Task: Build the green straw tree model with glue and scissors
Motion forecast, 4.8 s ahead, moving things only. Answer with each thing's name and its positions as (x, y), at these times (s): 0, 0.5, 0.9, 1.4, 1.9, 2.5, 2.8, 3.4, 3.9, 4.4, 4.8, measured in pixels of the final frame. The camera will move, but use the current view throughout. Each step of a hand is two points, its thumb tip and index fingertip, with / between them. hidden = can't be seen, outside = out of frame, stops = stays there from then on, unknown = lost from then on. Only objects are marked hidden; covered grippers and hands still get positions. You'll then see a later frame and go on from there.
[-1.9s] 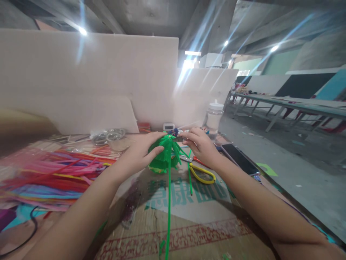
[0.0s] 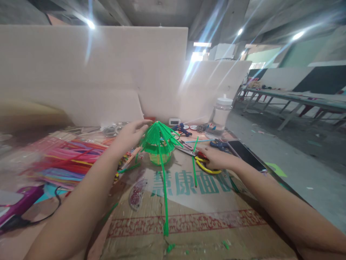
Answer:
green straw tree model: (159, 144) (160, 143) (157, 144) (161, 145) (165, 146) (165, 146) (164, 146) (162, 146) (159, 144) stops
red and yellow handled scissors: (203, 161) (223, 150) (227, 139) (212, 158) (209, 160) (207, 159) (206, 158) (205, 159) (205, 161) (202, 161) (199, 159)
left hand: (150, 127)/(153, 124) (155, 129)/(158, 120) (154, 129)/(157, 122) (161, 132)/(165, 123) (167, 135)/(173, 126) (166, 135)/(172, 125) (167, 135)/(171, 125) (163, 133)/(168, 123) (156, 129)/(159, 121) (161, 135)/(160, 122) (161, 138)/(160, 122)
right hand: (206, 165)/(196, 153) (219, 152)/(216, 146) (219, 141)/(215, 133) (208, 167)/(209, 162) (204, 168)/(205, 162) (202, 168)/(207, 164) (201, 166)/(208, 163) (200, 168)/(205, 162) (206, 167)/(199, 158) (198, 151)/(197, 152) (170, 138)/(169, 139)

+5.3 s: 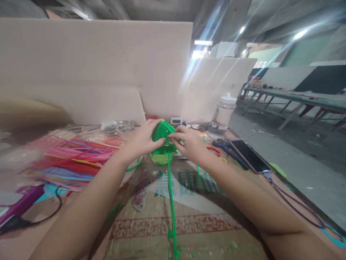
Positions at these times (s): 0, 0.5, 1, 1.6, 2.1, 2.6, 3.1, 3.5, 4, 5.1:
small metal tweezers: hidden hidden hidden hidden (190, 144) (198, 121) (191, 122) (184, 126) (182, 133) (182, 134)
left hand: (164, 139)/(165, 122) (165, 138)/(165, 122) (166, 131)/(161, 123) (162, 127)/(163, 123) (161, 127)/(165, 123) (167, 131)/(172, 124) (167, 130)/(173, 124) (169, 131)/(174, 125) stops
right hand: (171, 139)/(167, 138) (173, 138)/(168, 138) (175, 137)/(169, 136) (183, 130)/(184, 134) (190, 146)/(188, 143) (201, 124)/(193, 120) (193, 128)/(187, 121) (187, 135)/(180, 125) (186, 136)/(182, 130) (186, 136)/(182, 130)

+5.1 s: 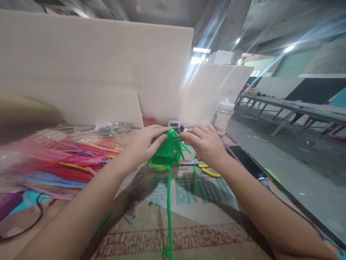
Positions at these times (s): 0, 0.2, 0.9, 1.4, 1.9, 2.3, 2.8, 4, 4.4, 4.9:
long green straw: (169, 211) (169, 211) (169, 211) (169, 211) (169, 211) (169, 211) (169, 211) (169, 211) (174, 211) (188, 180)
small metal tweezers: (180, 139) (180, 139) (180, 139) (181, 139) (182, 138) (188, 130) (191, 144) (183, 154) stops
left hand: (168, 136)/(174, 131) (168, 135)/(174, 130) (168, 136)/(173, 130) (168, 136)/(173, 130) (168, 136)/(174, 130) (166, 135)/(170, 128) (166, 135)/(163, 124) (158, 130)/(160, 123) (157, 128)/(160, 122) (161, 133)/(159, 125)
right hand: (184, 141)/(180, 135) (184, 142)/(179, 136) (182, 143)/(178, 135) (183, 142)/(179, 136) (186, 140)/(180, 139) (190, 135)/(184, 129) (193, 143)/(186, 135) (171, 173)/(178, 179) (162, 178)/(170, 185) (190, 141)/(192, 148)

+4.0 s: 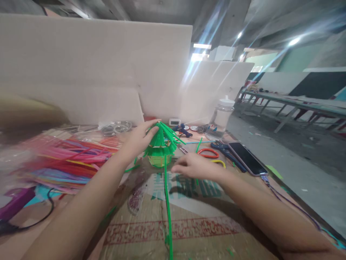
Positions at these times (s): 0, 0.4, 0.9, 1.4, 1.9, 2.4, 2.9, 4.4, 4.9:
blue hot glue gun: (184, 131) (184, 131) (184, 131) (183, 130) (196, 116) (196, 124) (191, 135) stops
long green straw: (168, 206) (175, 203) (188, 174) stops
right hand: (172, 168)/(179, 175) (164, 173)/(171, 180) (191, 138)/(193, 145) (180, 137)/(182, 131) (190, 120)/(190, 126) (190, 133)/(190, 137) (183, 143)/(186, 141) (184, 144)/(188, 141) (184, 143)/(188, 141)

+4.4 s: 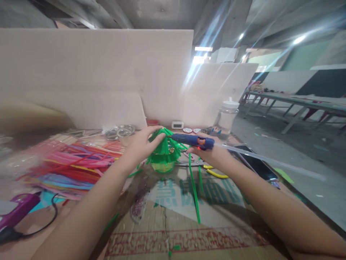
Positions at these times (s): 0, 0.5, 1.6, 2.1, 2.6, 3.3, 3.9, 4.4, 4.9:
blue hot glue gun: (194, 141) (194, 140) (193, 142) (193, 144) (194, 147) stops
right hand: (187, 148)/(191, 145) (187, 148)/(192, 145) (187, 150)/(188, 145) (189, 152)/(189, 148) (188, 156)/(194, 153) (187, 158)/(190, 153) (186, 159)/(192, 155) stops

